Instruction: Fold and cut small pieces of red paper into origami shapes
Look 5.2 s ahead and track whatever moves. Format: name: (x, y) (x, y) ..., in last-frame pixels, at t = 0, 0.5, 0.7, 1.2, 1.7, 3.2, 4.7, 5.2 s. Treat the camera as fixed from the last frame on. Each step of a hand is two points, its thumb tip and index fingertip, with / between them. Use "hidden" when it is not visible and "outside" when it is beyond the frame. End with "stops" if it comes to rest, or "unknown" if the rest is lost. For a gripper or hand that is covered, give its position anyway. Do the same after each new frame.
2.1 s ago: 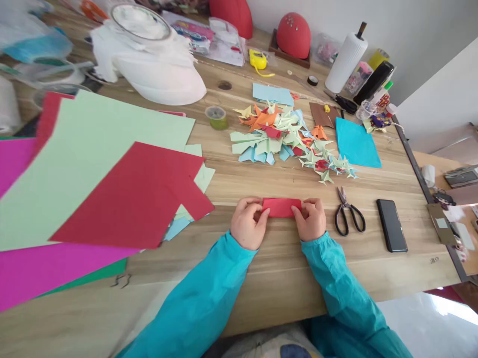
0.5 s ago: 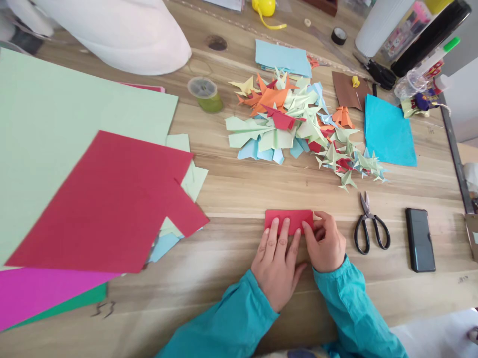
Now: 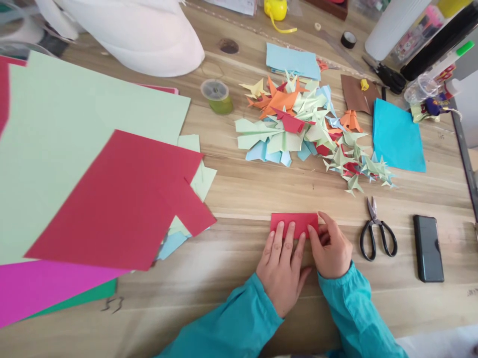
right hand: (314, 226)/(318, 214) (313, 226)/(319, 214) (314, 227)/(322, 214) (317, 224)/(319, 221) (319, 230)/(319, 228) (320, 230)/(313, 216) (315, 224)/(318, 215) (318, 228)/(312, 217)

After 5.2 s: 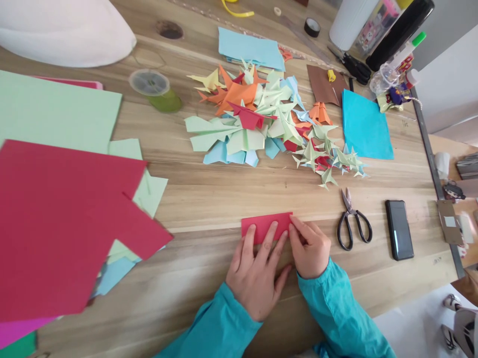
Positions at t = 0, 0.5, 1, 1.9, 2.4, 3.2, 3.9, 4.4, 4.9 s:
right hand: (295, 227)/(288, 217) (295, 227)/(290, 217) (295, 228)/(294, 217) (293, 225)/(293, 237) stops

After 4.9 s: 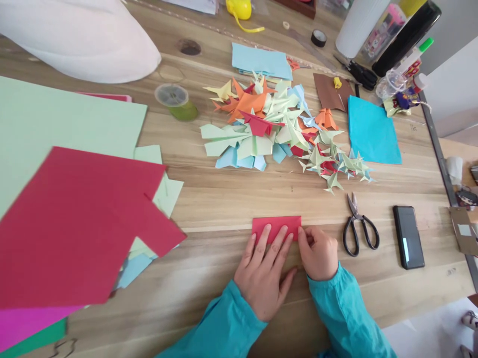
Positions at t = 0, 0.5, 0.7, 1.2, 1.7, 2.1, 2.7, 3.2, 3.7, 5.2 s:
left hand: (296, 268)/(294, 236) (287, 264)/(285, 235) (268, 257)/(268, 233) (256, 246)/(262, 234) (257, 249)/(265, 240) (258, 253)/(267, 249) (257, 254)/(267, 253) (256, 255)/(267, 254) (256, 256)/(266, 252) (277, 253)/(276, 238)
right hand: (302, 229)/(300, 241) (303, 229)/(302, 243) (302, 229)/(303, 243) (302, 233)/(303, 247) (302, 234)/(303, 245) (302, 233)/(304, 246) (301, 233)/(304, 245) (302, 233)/(304, 246) (302, 232)/(304, 244) (303, 225)/(305, 212)

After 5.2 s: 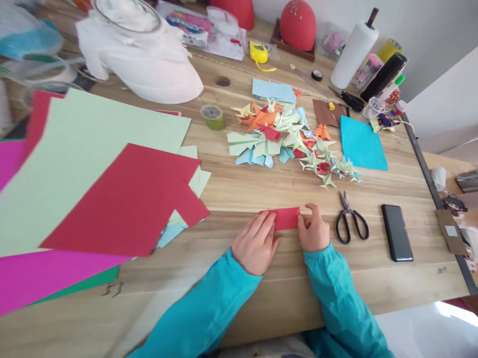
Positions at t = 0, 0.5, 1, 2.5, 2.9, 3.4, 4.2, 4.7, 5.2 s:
small folded red paper: (285, 218) (282, 215) (284, 214) (283, 215) (276, 196) (274, 199) (278, 212) (280, 224) (277, 228)
left hand: (278, 236)/(278, 224) (281, 234)/(281, 226) (279, 233)/(280, 221) (279, 227)/(278, 216) (284, 220)/(284, 201) (260, 214)/(260, 205) (275, 208)/(274, 197) (281, 214)/(276, 225) (278, 212)/(270, 223)
right hand: (301, 217)/(303, 207) (290, 219)/(294, 208) (301, 218)/(305, 206) (292, 222)/(291, 217) (287, 211)/(284, 201) (290, 212)/(284, 206) (285, 211)/(279, 207) (287, 210)/(285, 210) (287, 211)/(285, 211)

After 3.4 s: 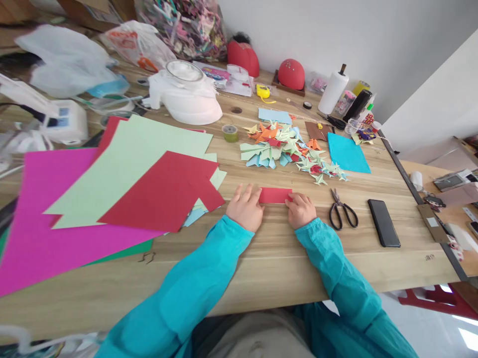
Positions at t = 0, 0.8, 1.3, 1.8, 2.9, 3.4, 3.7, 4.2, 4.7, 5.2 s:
small folded red paper: (275, 195) (279, 198) (281, 210) (279, 212) (279, 218) (279, 220) (281, 219) (289, 206) (291, 203) (291, 202)
left hand: (264, 205)/(263, 200) (277, 191)/(276, 186) (281, 199)/(277, 210) (279, 196)/(273, 207) (282, 202)/(274, 210) (279, 198)/(271, 211) (277, 196)/(272, 210) (281, 198)/(270, 213) (291, 213)/(285, 212) (289, 207)/(276, 217)
right hand: (289, 206)/(284, 202) (285, 198)/(280, 197) (286, 198)/(285, 200) (286, 199)/(285, 201) (287, 199)/(290, 205) (289, 197)/(292, 209) (291, 196)/(289, 206) (294, 193)/(294, 199) (296, 191)/(295, 196) (298, 191)/(296, 197)

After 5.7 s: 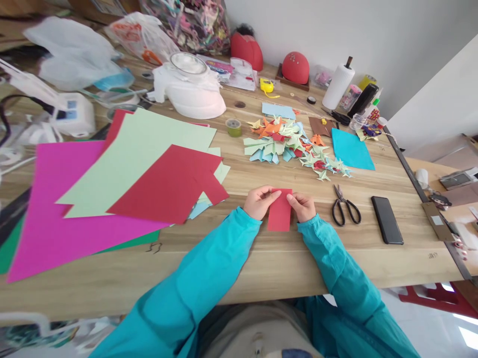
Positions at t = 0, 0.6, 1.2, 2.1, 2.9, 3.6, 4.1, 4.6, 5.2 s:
small folded red paper: (280, 210) (286, 192) (281, 194) (283, 196) (277, 188) (284, 195) (285, 188) (283, 185) (281, 187)
left hand: (282, 191)/(279, 195) (280, 196)/(288, 190) (272, 192)/(276, 194) (281, 197)/(286, 197) (267, 187)/(270, 190) (282, 200)/(283, 201) (271, 193)/(276, 194) (264, 189)/(270, 189) (278, 186)/(277, 188)
right hand: (287, 197)/(286, 204) (291, 197)/(286, 196) (291, 195)/(289, 196) (286, 201)/(283, 201) (301, 193)/(300, 193) (288, 197)/(286, 198) (298, 192)/(294, 192) (301, 191)/(297, 191) (294, 191)/(293, 196)

